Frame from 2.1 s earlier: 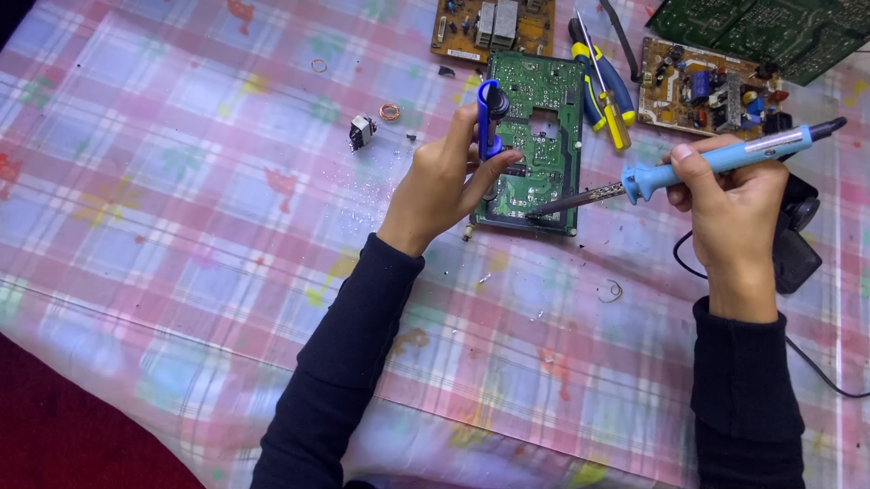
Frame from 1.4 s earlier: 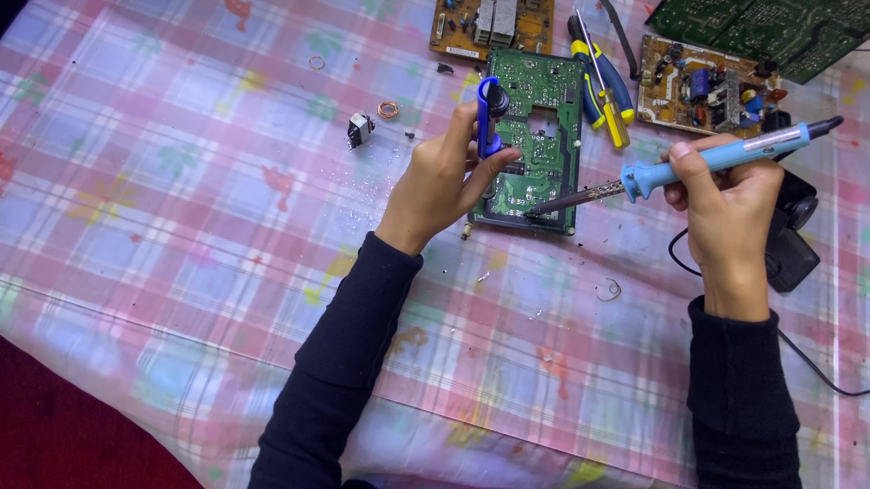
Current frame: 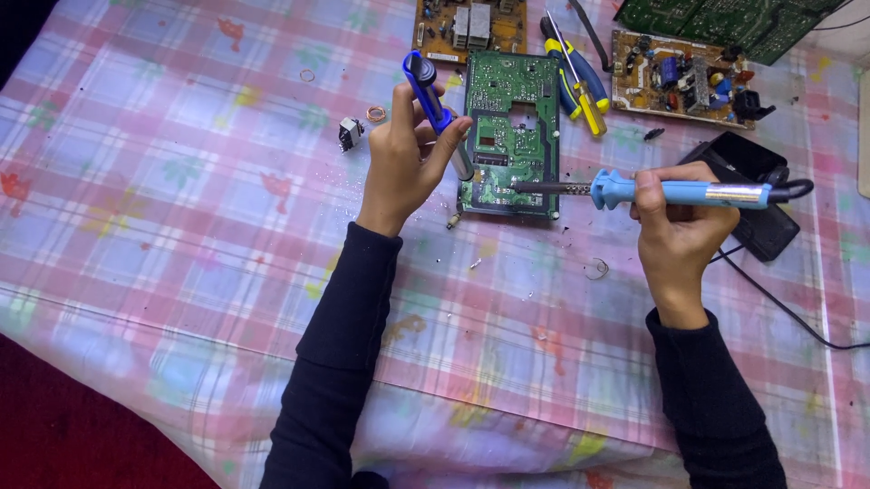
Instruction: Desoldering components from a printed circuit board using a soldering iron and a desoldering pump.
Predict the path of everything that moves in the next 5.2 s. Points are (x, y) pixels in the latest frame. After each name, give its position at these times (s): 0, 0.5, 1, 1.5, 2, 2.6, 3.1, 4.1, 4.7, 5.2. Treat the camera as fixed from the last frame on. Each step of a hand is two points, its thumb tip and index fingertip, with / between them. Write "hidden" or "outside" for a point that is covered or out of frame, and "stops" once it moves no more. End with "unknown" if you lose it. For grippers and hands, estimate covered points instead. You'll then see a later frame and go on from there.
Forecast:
light blue soldering iron: (652, 192) (633, 195) (634, 191) (616, 246) (611, 255) (591, 271) (591, 273) (630, 232) stops
blue and silver desoldering pump: (439, 117) (438, 115) (437, 115) (456, 124) (457, 125) (455, 124) (418, 105) (381, 99) (454, 135) (450, 127)
left hand: (469, 124)/(439, 102) (467, 125)/(436, 99) (468, 125)/(437, 97) (485, 137)/(458, 107) (485, 133)/(457, 111) (484, 135)/(455, 108) (446, 107)/(417, 78) (386, 96)/(367, 110) (480, 126)/(458, 107) (472, 131)/(450, 94)
right hand: (641, 170)/(648, 183) (622, 174)/(628, 188) (632, 171)/(637, 186) (626, 241)/(628, 245) (609, 256)/(615, 254) (588, 290)/(594, 278) (588, 290)/(591, 282) (642, 235)/(646, 228) (636, 230)/(642, 225) (635, 231)/(638, 223)

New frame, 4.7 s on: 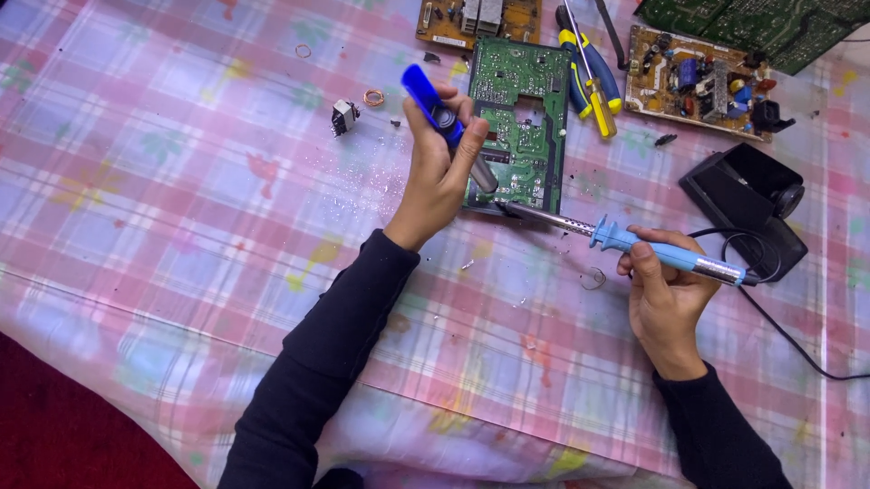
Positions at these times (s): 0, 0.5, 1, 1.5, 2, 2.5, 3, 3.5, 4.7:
light blue soldering iron: (628, 242) (626, 242) (631, 250) (614, 242) (626, 229) (610, 254) (623, 250) (620, 247) (635, 192)
left hand: (479, 121)/(457, 98) (470, 125)/(449, 83) (473, 128)/(454, 91) (466, 125)/(444, 87) stops
right hand: (638, 244)/(645, 238) (638, 244)/(641, 236) (639, 251)/(641, 248) (617, 240)/(625, 233) (643, 228)/(649, 230) (616, 251)/(623, 253) (633, 248)/(638, 247) (631, 246)/(635, 244) (611, 188)/(624, 182)

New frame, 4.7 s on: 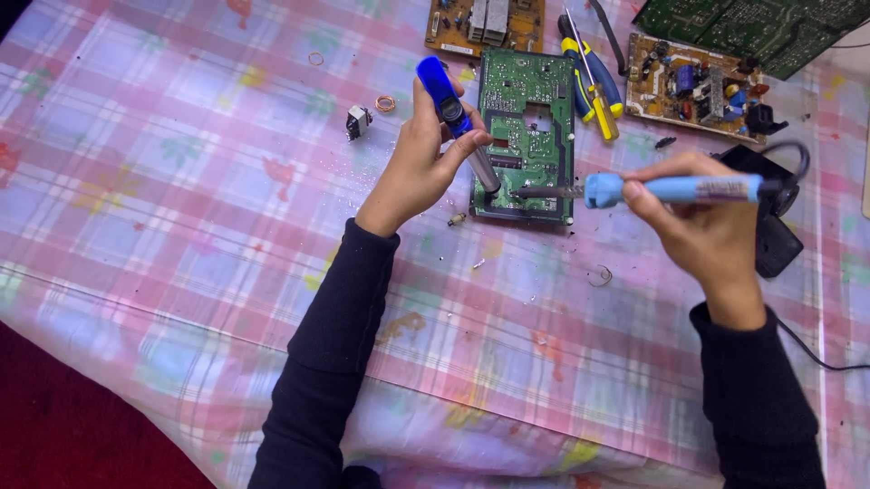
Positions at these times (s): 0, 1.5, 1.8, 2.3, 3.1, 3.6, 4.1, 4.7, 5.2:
light blue soldering iron: (646, 190) (635, 238) (634, 236) (634, 234) (634, 233) (634, 234) (633, 236) (630, 238) (583, 280)
right hand: (623, 187)/(635, 181) (644, 232)/(648, 234) (642, 229)/(649, 233) (639, 224)/(647, 230) (641, 222)/(649, 228) (641, 225)/(649, 229) (637, 228)/(644, 229) (634, 229)/(641, 232) (568, 280)/(582, 278)

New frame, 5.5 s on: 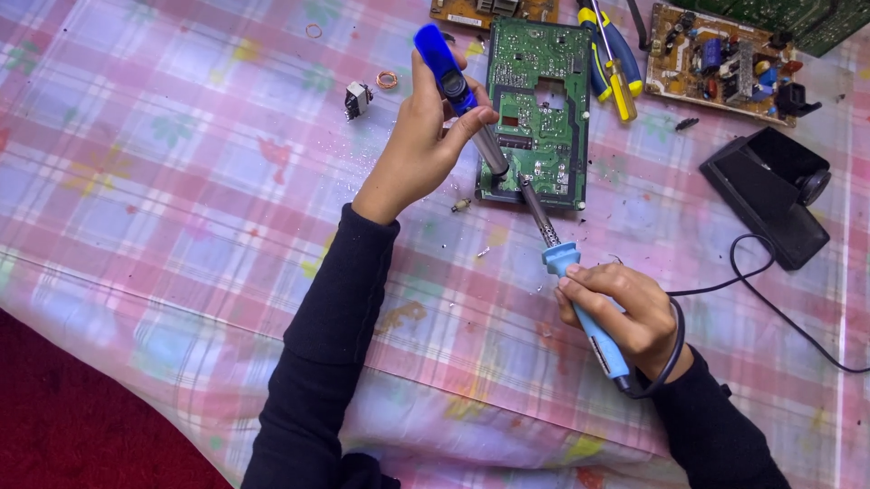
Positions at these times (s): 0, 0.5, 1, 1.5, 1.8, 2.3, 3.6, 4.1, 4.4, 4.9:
light blue soldering iron: (572, 280) (619, 256) (619, 257) (644, 235) (638, 239) (568, 283) (605, 271) (605, 272) (611, 272) (652, 257)
blue and silver desoldering pump: (462, 99) (464, 99) (465, 99) (464, 99) (463, 100) (462, 99) (478, 105) (490, 111) (496, 115) (533, 140)
left hand: (492, 107)/(467, 69) (489, 104)/(467, 70) (487, 103)/(464, 70) (487, 104)/(463, 69) (487, 104)/(464, 69) (483, 104)/(464, 70) (502, 115)/(484, 77) (512, 123)/(495, 85) (516, 129)/(504, 92) (552, 159)/(546, 124)
right hand: (558, 293)/(564, 282) (608, 250)/(622, 254) (603, 257)/(618, 255) (646, 228)/(654, 230) (638, 234)/(650, 237) (555, 299)/(562, 291) (596, 270)/(611, 271) (594, 272)/(610, 272) (601, 269)/(617, 271) (647, 249)/(657, 255)

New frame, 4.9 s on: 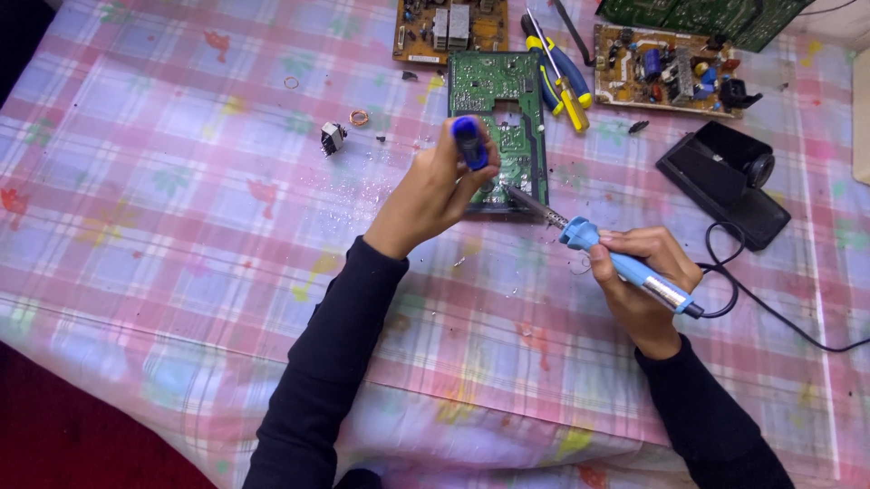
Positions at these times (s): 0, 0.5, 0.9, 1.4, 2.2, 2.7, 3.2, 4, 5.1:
light blue soldering iron: (600, 247) (599, 239) (590, 238) (593, 222) (578, 110) (611, 189) (609, 200) (559, 258) (548, 268)
blue and silver desoldering pump: (476, 155) (423, 132) (432, 139) (426, 136) (412, 132) (409, 129) (411, 128) (411, 128) (381, 114)
left hand: (495, 169)/(484, 139) (446, 141)/(424, 118) (458, 150)/(439, 120) (451, 146)/(432, 115) (438, 139)/(417, 107) (438, 137)/(414, 105) (438, 130)/(412, 103) (438, 131)/(412, 103) (402, 110)/(371, 77)
right hand: (593, 240)/(605, 245) (597, 235)/(608, 234) (590, 234)/(598, 230) (598, 213)/(604, 214) (547, 102)/(566, 111) (623, 173)/(633, 183) (622, 186)/(632, 198) (551, 263)/(562, 262) (541, 282)/(546, 271)

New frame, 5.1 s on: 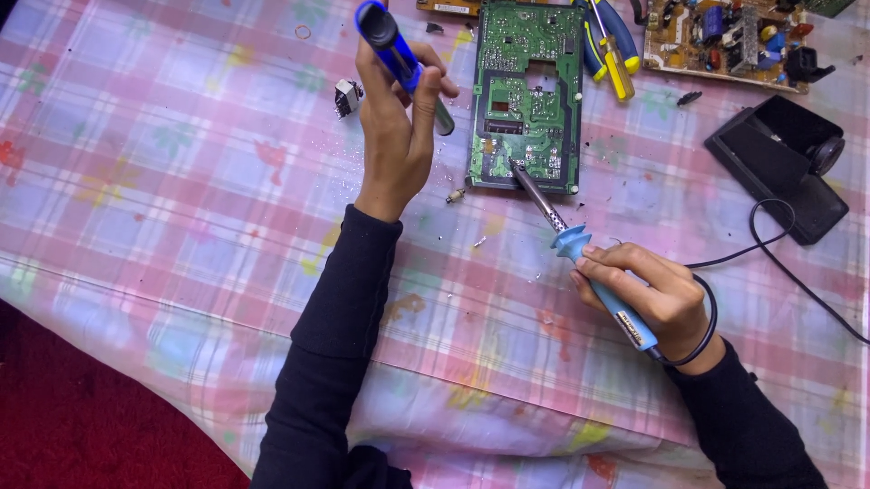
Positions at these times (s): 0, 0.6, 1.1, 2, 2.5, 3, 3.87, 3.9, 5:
light blue soldering iron: (585, 258) (583, 260) (582, 259) (589, 256) (595, 254) (608, 247) (676, 220) (675, 220) (644, 218)
blue and silver desoldering pump: (408, 72) (423, 102) (420, 79) (439, 94) (474, 111) (484, 120) (519, 115) (517, 116) (478, 105)
left hand: (433, 68)/(398, 26) (441, 112)/(422, 129) (414, 86)/(391, 91) (469, 92)/(449, 74) (506, 135)/(477, 78) (508, 145)/(489, 98) (535, 142)/(534, 99) (535, 139)/(532, 97) (502, 125)/(492, 89)
right hand: (575, 273)/(582, 262) (577, 281)/(578, 270) (578, 282)/(577, 268) (585, 278)/(585, 269) (589, 274)/(589, 266) (598, 255)/(611, 247) (685, 215)/(692, 216) (686, 214)/(693, 215) (654, 215)/(659, 213)

